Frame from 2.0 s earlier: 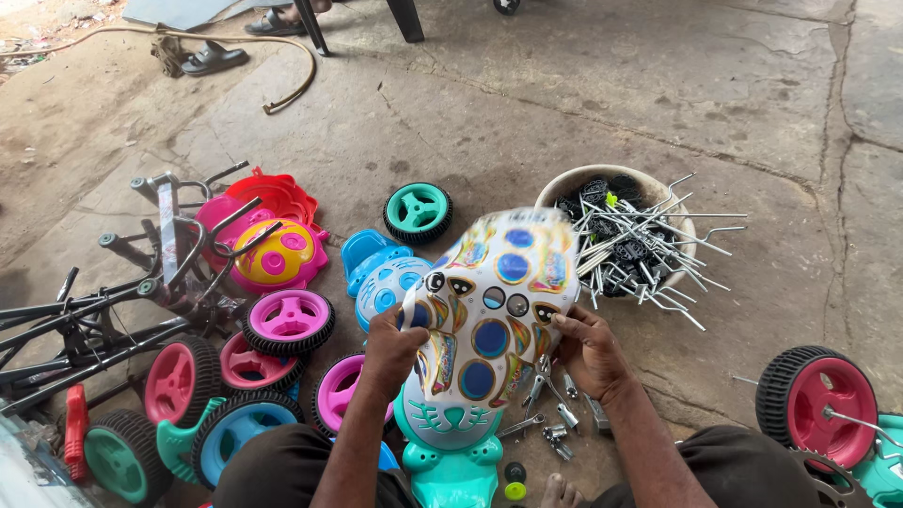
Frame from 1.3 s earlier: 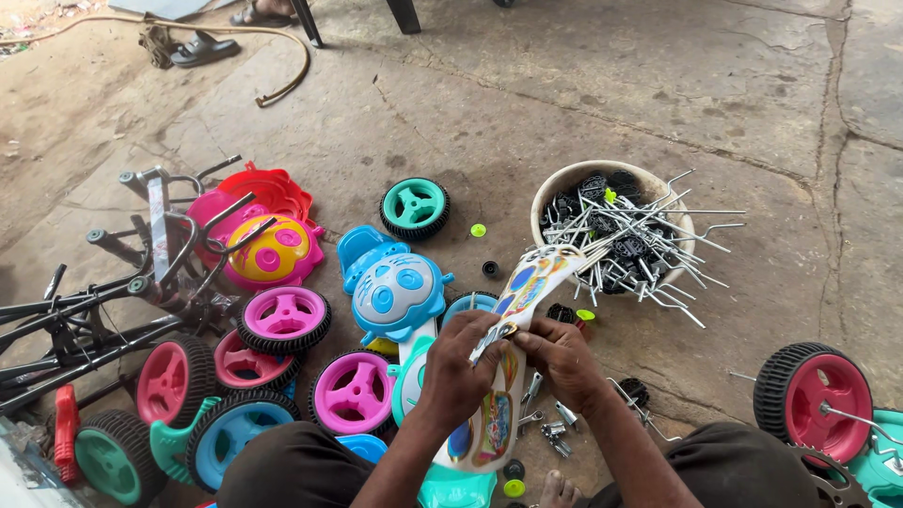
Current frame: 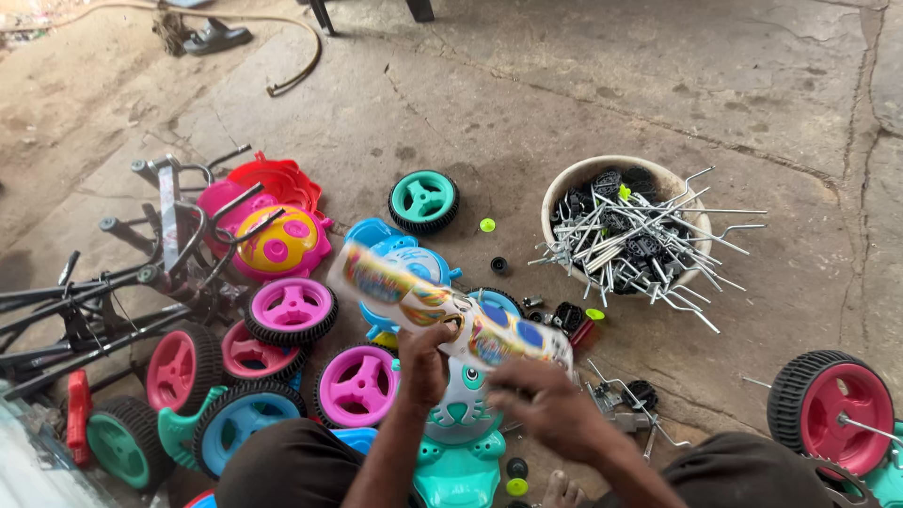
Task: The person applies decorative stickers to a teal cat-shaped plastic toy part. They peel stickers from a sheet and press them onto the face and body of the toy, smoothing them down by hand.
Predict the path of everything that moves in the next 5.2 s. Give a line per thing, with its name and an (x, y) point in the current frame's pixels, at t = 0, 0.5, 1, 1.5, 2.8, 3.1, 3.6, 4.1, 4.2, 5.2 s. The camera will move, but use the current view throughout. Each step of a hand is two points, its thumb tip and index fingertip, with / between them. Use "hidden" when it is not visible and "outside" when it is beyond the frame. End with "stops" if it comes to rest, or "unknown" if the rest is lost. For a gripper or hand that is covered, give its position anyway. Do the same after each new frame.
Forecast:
colorful sticker sheet: (451, 313) (511, 379) (503, 361) (497, 390) (538, 374) (537, 388) stops
teal cat-shaped plastic toy part: (459, 419) (459, 419) (459, 419) (459, 419) (459, 419) (459, 419) (459, 419) (459, 419) (459, 419) (437, 417)
black triangular nose sticker: hidden (512, 329) hidden hidden (580, 327) (541, 333) (485, 341) (497, 327) (500, 326) (448, 411)
left hand: (451, 326)/(450, 300) (503, 349)/(514, 338) (504, 357)/(514, 353) (500, 351)/(507, 357) (605, 451)/(604, 424) (492, 333)/(501, 341) (476, 340)/(472, 324) (482, 348)/(479, 323) (486, 347)/(483, 322) (423, 392)/(412, 370)
right hand: (494, 401)/(491, 388) (516, 353)/(521, 326) (516, 358)/(518, 337) (518, 349)/(513, 342) (597, 331)/(589, 327) (533, 343)/(534, 336) (494, 354)/(491, 339) (505, 341)/(500, 336) (507, 337)/(503, 332) (441, 403)/(444, 399)

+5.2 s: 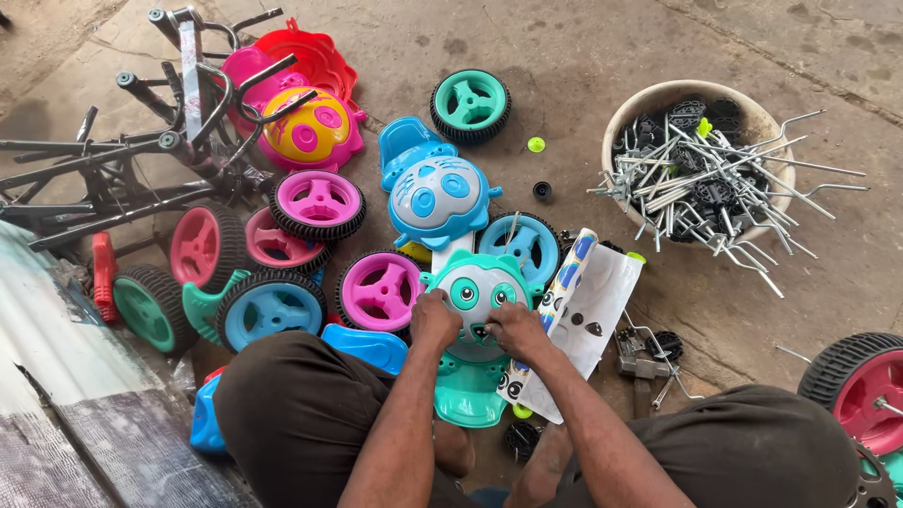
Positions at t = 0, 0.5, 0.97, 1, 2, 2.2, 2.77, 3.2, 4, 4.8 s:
left hand: (456, 309)/(446, 284) (456, 307)/(446, 282) (478, 320)/(443, 272) (480, 320)/(443, 269) (465, 288)/(419, 282) (470, 286)/(423, 282) (486, 313)/(427, 287) (484, 313)/(424, 285) (484, 335)/(425, 282) (486, 326)/(424, 279)
right hand: (475, 322)/(478, 319) (473, 323)/(480, 322) (473, 323)/(484, 321) (473, 323)/(484, 321) (474, 323)/(524, 279) (471, 320)/(524, 273) (478, 326)/(527, 269) (476, 326)/(519, 261) (484, 340)/(520, 262) (464, 319)/(528, 267)

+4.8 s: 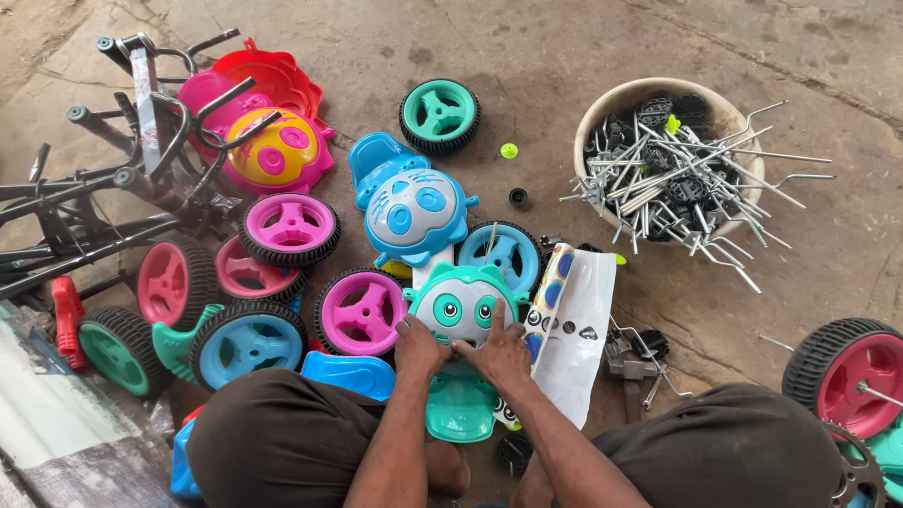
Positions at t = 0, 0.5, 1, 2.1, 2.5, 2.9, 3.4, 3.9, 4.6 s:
colorful sticker sheet: (567, 332) (567, 332) (567, 332) (571, 324) (584, 269) (581, 250) (570, 244) (568, 238) (617, 225)
teal cat-shaped plastic toy part: (463, 350) (466, 354) (468, 354) (473, 316) (473, 316) (473, 316) (473, 316) (473, 316) (493, 311)
black triangular nose sticker: (467, 349) (467, 351) (466, 354) hidden hidden hidden hidden hidden (499, 303)
left hand: (467, 348)/(401, 304) (463, 338)/(404, 311) (441, 296)/(407, 309) (570, 290)/(554, 254) (535, 242)/(518, 226) (538, 255)/(535, 240) (531, 250)/(527, 243) (526, 243)/(514, 239) (498, 347)/(497, 368)
right hand: (444, 343)/(505, 284) (476, 318)/(517, 286) (535, 288)/(521, 296) (535, 309)/(540, 301) (657, 286)/(644, 235) (662, 297)/(656, 263) (655, 271)/(669, 251) (643, 256)/(652, 243) (664, 229)/(676, 219)

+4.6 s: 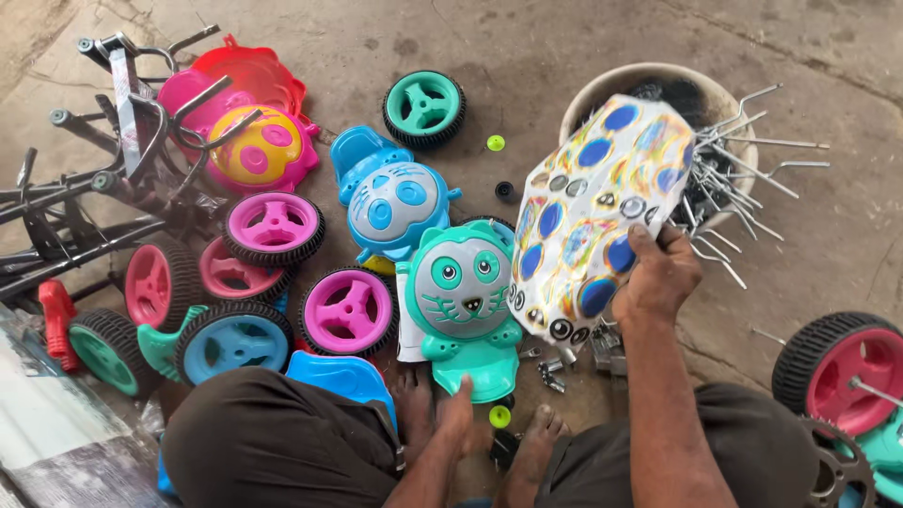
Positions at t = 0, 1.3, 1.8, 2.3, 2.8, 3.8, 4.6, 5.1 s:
colorful sticker sheet: (600, 219) (646, 241) (654, 237) (621, 228) (615, 237) (508, 212) (543, 246) (555, 261)
teal cat-shaped plastic toy part: (468, 310) (417, 278) stops
black triangular nose sticker: (473, 303) (419, 269) stops
left hand: (472, 348)/(474, 369) (374, 296)/(350, 305) (445, 342)/(447, 321) (451, 336)/(448, 324) (506, 349)/(497, 327) (470, 246)/(462, 225) (468, 259)/(473, 222) (482, 277)/(488, 252)
right hand: (634, 227)/(647, 216) (678, 238)/(690, 221) (685, 240)/(695, 221) (652, 233)/(655, 213) (640, 239)/(642, 221) (560, 266)/(566, 233) (625, 233)/(614, 230) (631, 243)/(640, 226)

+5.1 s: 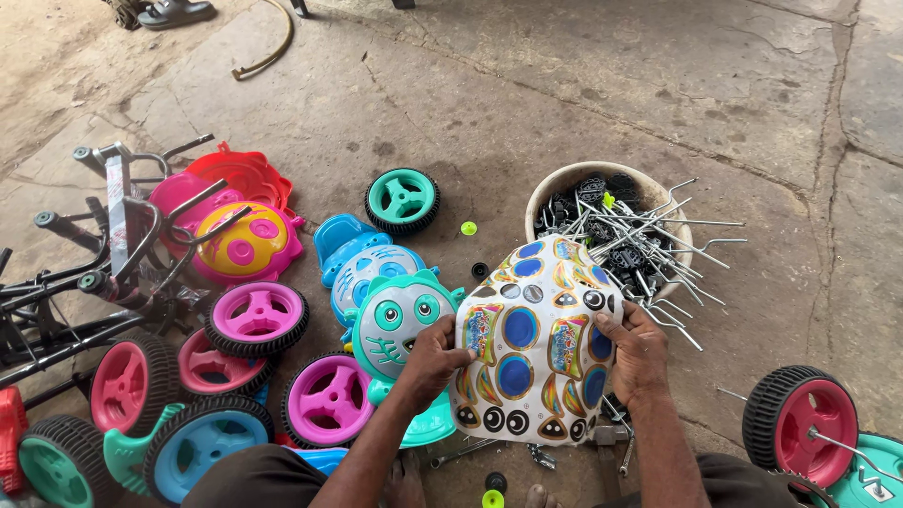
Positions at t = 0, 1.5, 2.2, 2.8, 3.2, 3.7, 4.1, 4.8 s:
colorful sticker sheet: (536, 336) (532, 336) (531, 347) (530, 344) (530, 344) (558, 347) stops
left hand: (473, 355)/(476, 331) (465, 350)/(458, 320) (463, 350)/(458, 321) (463, 348)/(456, 320) (463, 347)/(457, 321) (502, 387)/(493, 371) (504, 398)/(493, 377) (497, 388)/(488, 370)
right hand: (599, 317)/(605, 301) (606, 316)/(604, 307) (604, 315)/(600, 306) (604, 316)/(601, 307) (605, 318)/(601, 309) (636, 308)/(638, 306) stops

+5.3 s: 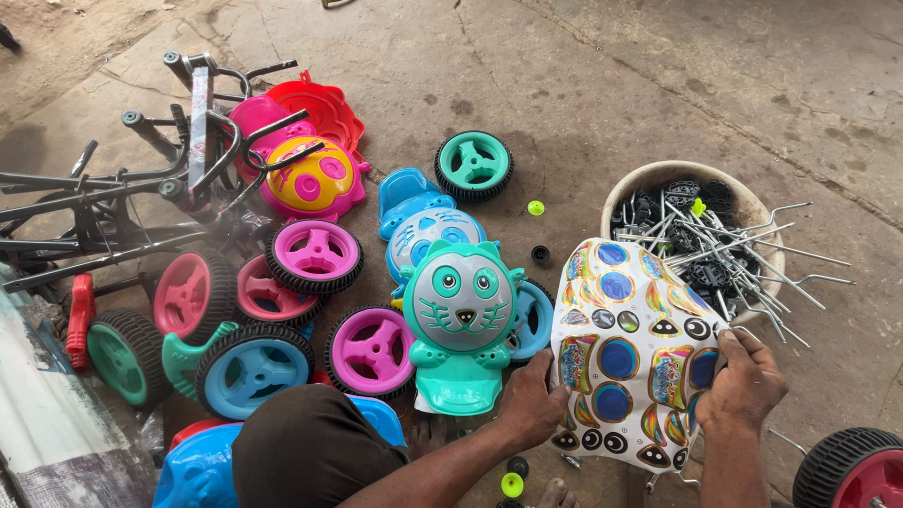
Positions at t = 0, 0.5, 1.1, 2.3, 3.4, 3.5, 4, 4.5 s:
colorful sticker sheet: (632, 350) (634, 349) (619, 348) (598, 324) (603, 324) (623, 318) (653, 311) (661, 313)
left hand: (566, 388)/(558, 373) (567, 386)/(557, 369) (559, 334)/(559, 326) (533, 334)/(545, 318) (542, 323)/(542, 296) (547, 325)/(546, 298) (510, 320)/(493, 298) (489, 371)/(468, 354)
right hand: (726, 337)/(731, 331) (726, 335)/(729, 330) (714, 331)/(717, 321) (673, 338)/(676, 331) (678, 333)/(679, 323) (693, 326)/(700, 319) (736, 329)/(747, 328) (720, 321)/(732, 317)

